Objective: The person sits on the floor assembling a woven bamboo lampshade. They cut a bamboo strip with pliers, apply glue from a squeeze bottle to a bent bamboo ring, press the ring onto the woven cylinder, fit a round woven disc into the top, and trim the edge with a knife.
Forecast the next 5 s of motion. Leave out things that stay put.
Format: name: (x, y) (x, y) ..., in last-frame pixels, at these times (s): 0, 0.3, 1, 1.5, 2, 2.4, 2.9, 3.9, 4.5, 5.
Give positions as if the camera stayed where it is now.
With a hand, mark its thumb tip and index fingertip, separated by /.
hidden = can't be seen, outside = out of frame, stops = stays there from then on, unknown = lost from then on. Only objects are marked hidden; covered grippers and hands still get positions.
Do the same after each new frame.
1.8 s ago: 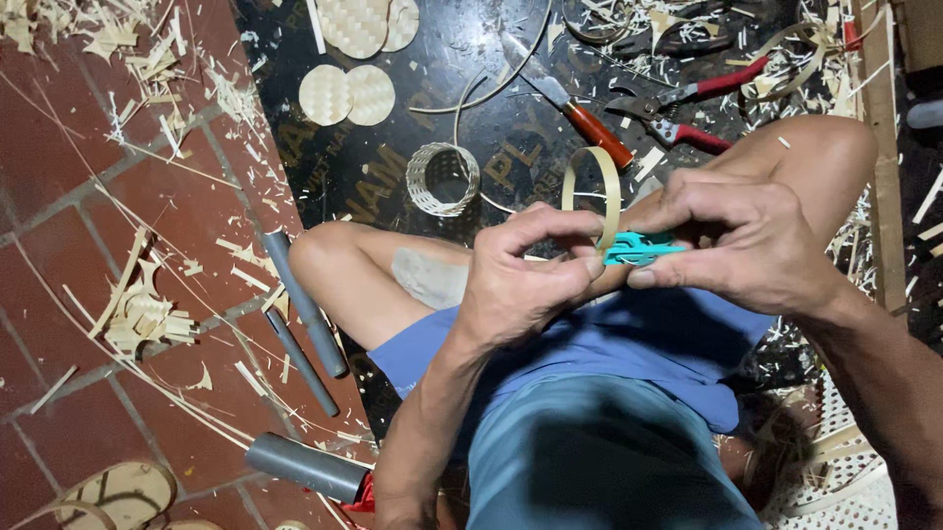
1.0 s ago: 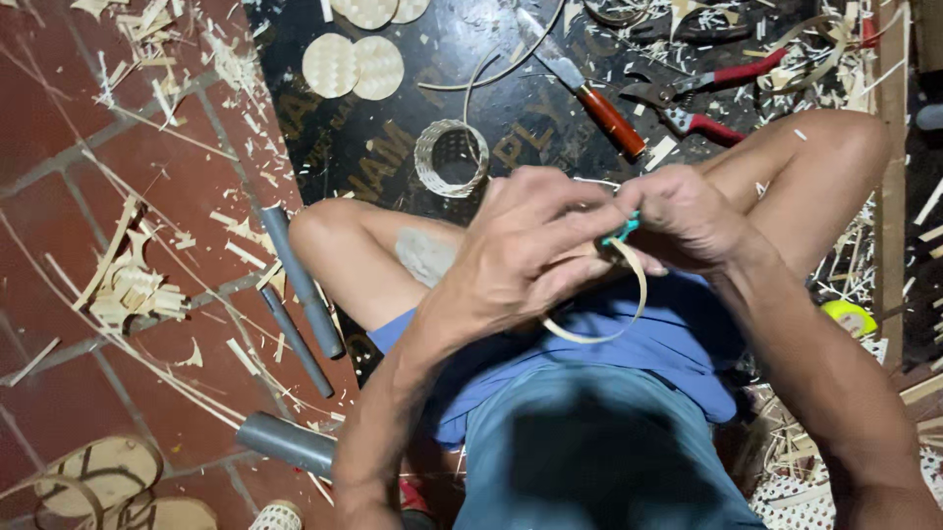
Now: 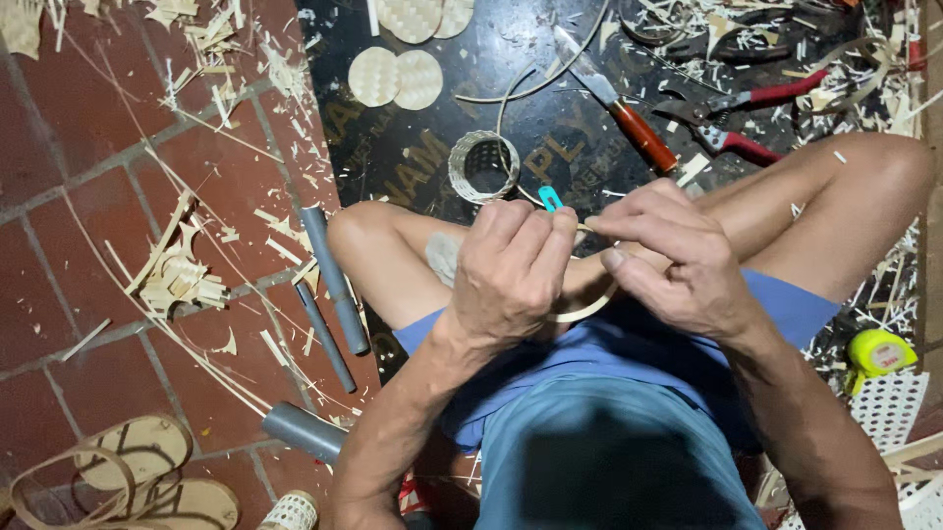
bent bamboo ring: (569, 274) (544, 225) hidden hidden hidden hidden hidden hidden hidden hidden
teal plastic clip: (551, 200) (521, 187) hidden hidden hidden hidden hidden hidden hidden hidden
bent bamboo ring: (651, 18) (651, 18) (655, 38) (657, 47) (600, 94) (559, 127) (597, 166) (558, 195) (535, 198) (554, 203)
woven bamboo cylinder: (482, 166) (482, 166) (482, 166) (486, 168) (484, 175) (448, 181) (538, 178) stops
left hand: (570, 245)/(569, 207) (518, 204)/(511, 187) (406, 163)/(404, 149) (470, 173)/(462, 155) (450, 160)/(452, 146) (421, 176)/(421, 164) (508, 166)/(511, 151) (512, 229)/(508, 206) (496, 218)/(491, 188) (510, 226)/(506, 200)
right hand: (612, 256)/(600, 224) (631, 159)/(622, 115) unknown

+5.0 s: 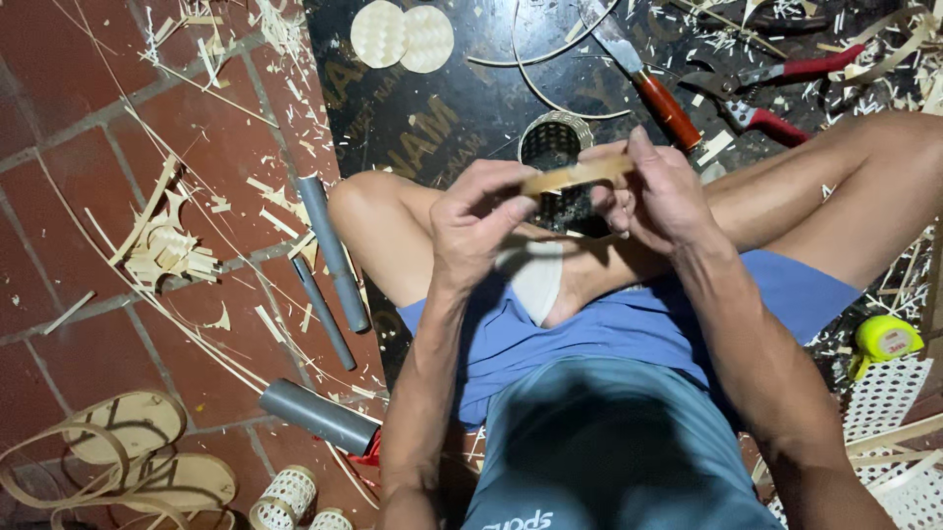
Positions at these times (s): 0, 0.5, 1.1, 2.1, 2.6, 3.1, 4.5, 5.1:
bent bamboo ring: (575, 177) (557, 183) (550, 152) (538, 144) (541, 150) (520, 124) (525, 140) (526, 148)
woven bamboo cylinder: (556, 149) (556, 149) (549, 150) (538, 148) (541, 155) (520, 129) (524, 147) (525, 154)
left hand: (528, 201)/(525, 173) (528, 172)/(531, 158) (517, 144)/(519, 127) (520, 110)/(541, 104) (517, 114)/(535, 112) (493, 87)/(514, 82) (515, 95)/(542, 96) (514, 94)/(522, 84)
right hand: (641, 131)/(596, 159) (587, 163)/(590, 141) (580, 123)/(581, 117) (546, 102)/(551, 94) (550, 117)/(555, 110) (522, 81)/(527, 76) (539, 107)/(544, 103) (538, 105)/(536, 104)

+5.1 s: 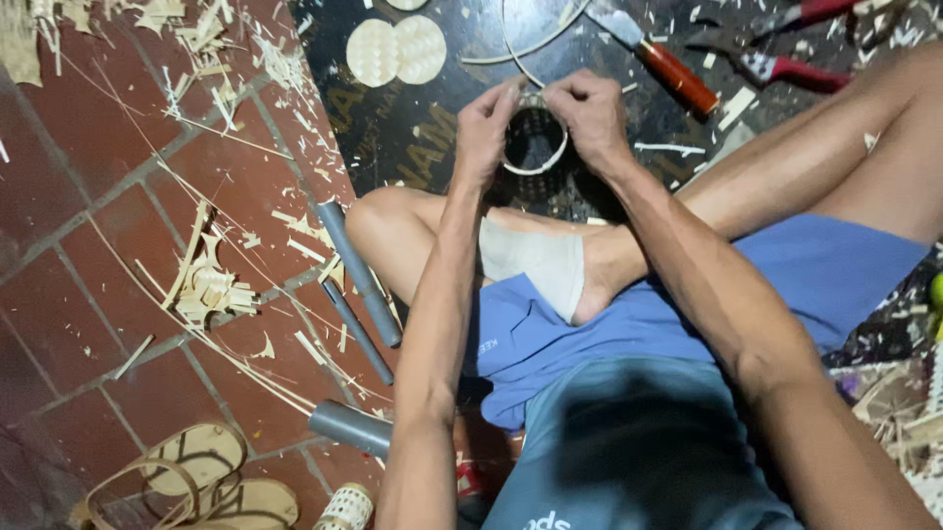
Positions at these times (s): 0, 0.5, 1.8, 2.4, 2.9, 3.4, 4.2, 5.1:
woven bamboo cylinder: (533, 140) (527, 128) (537, 139) (531, 148) (529, 133) (534, 118) stops
thin curved bamboo strip: (520, 65) (520, 65) (520, 65) (520, 65) (520, 65) (489, 109) (638, 126) (614, 157)
left hand: (516, 82)/(523, 70) (508, 148)/(502, 142) (525, 129)/(524, 132) (531, 129)/(523, 121) (520, 124)/(524, 113) (457, 99)/(476, 89) (510, 147)/(489, 131) (486, 157)/(487, 129)
right hand: (541, 88)/(539, 87) (550, 131)/(563, 121) (578, 110)/(581, 97) (560, 121)/(576, 123) (581, 129)/(588, 121) (615, 127)/(603, 124) (773, 29)/(754, 32) (755, 74)/(717, 99)

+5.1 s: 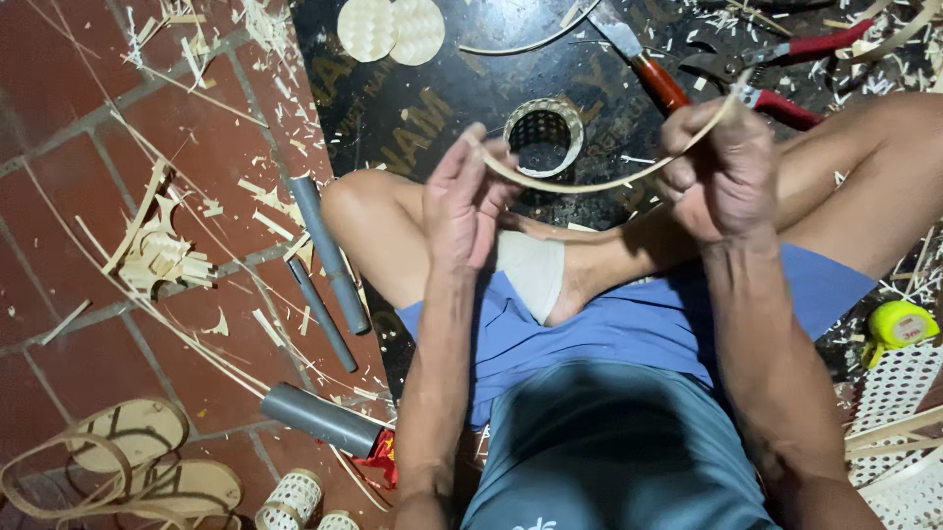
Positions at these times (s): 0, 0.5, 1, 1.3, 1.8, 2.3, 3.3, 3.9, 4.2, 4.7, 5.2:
thin curved bamboo strip: (611, 184) (582, 143) (591, 194) (604, 201) (631, 201) (610, 181) (545, 110) stops
left hand: (475, 157)/(478, 129) (553, 195)/(553, 175) (446, 214)/(462, 203) (465, 237)/(482, 229) (501, 260)/(512, 257) (473, 238)/(481, 235) (526, 185)/(530, 175) (539, 167)/(536, 169) (530, 175)/(527, 179) (532, 176)/(526, 177) (518, 188)/(533, 164)
right hand: (740, 113)/(702, 131) (564, 199)/(557, 178) (706, 101)/(671, 98) (729, 114)/(689, 137) (747, 82)/(712, 121) (724, 96)/(687, 118) (576, 198)/(559, 177) stops

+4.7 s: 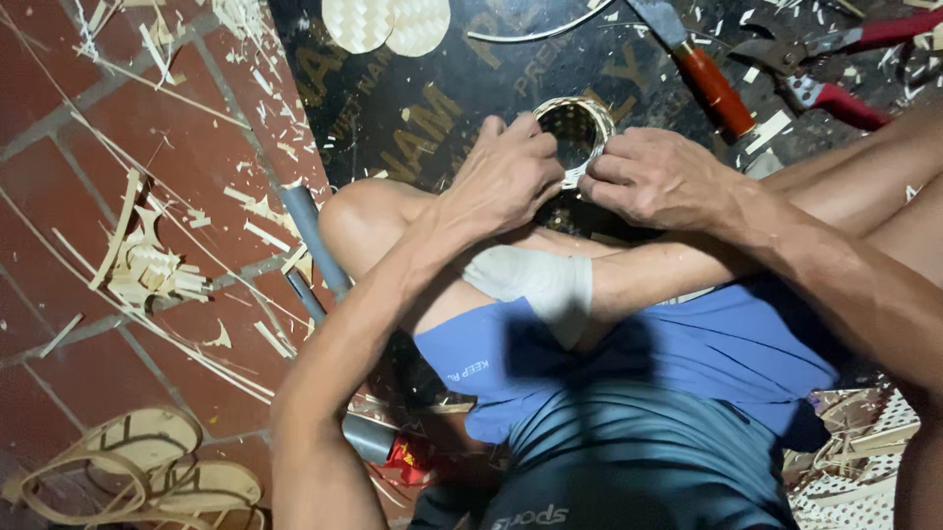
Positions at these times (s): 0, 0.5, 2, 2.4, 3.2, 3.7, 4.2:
left hand: (553, 184)/(547, 184) (538, 197)/(555, 170) (537, 191)/(552, 174) (540, 189)/(556, 174) (544, 195)/(560, 178) (543, 205)/(559, 184) (539, 206)/(561, 180)
right hand: (608, 198)/(588, 180) (603, 201)/(585, 182) (604, 199)/(584, 178) (602, 201)/(587, 181) (589, 177)/(588, 174) (590, 185)/(598, 182) (585, 185)/(587, 180)

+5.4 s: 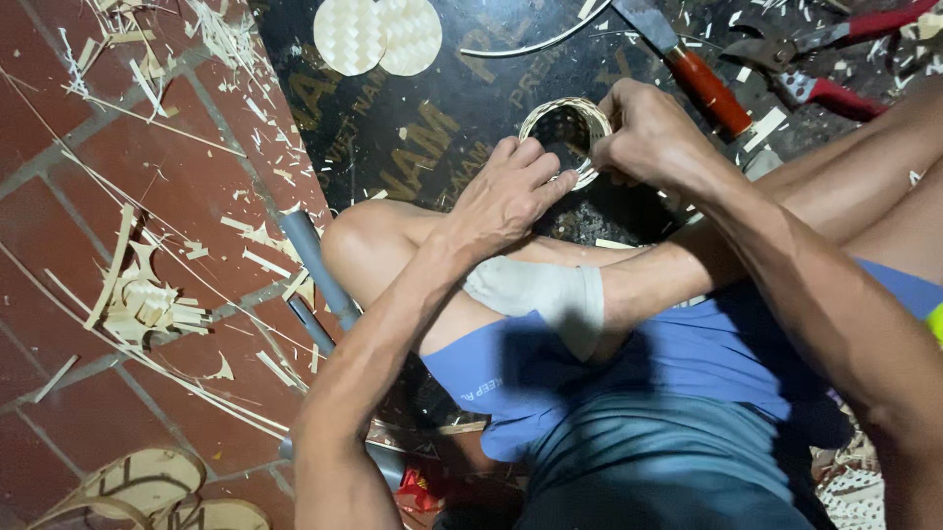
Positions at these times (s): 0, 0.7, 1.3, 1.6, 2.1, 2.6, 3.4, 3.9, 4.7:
bent bamboo ring: (564, 143) (567, 138) (564, 150) (577, 196) (576, 292) (520, 279) (504, 299) (505, 298) (524, 280)
woven bamboo cylinder: (564, 143) (567, 138) (565, 150) (567, 177) (550, 271) (515, 270) (501, 280) (500, 278) (511, 271)
left hand: (550, 198)/(573, 175) (556, 193)/(577, 175) (547, 201)/(574, 180) (550, 265)/(571, 237) (533, 308)/(536, 312) (513, 350)/(535, 322) (505, 351)/(516, 322) (502, 345)/(505, 320) (497, 353)/(510, 330)
right hand: (599, 158)/(608, 131) (550, 114)/(562, 90) (602, 127)/(598, 112) (646, 190)/(631, 171) (634, 302)/(587, 282) (571, 321)/(557, 312) (559, 326)/(573, 315) (561, 322)/(564, 312) (563, 326)/(547, 315)

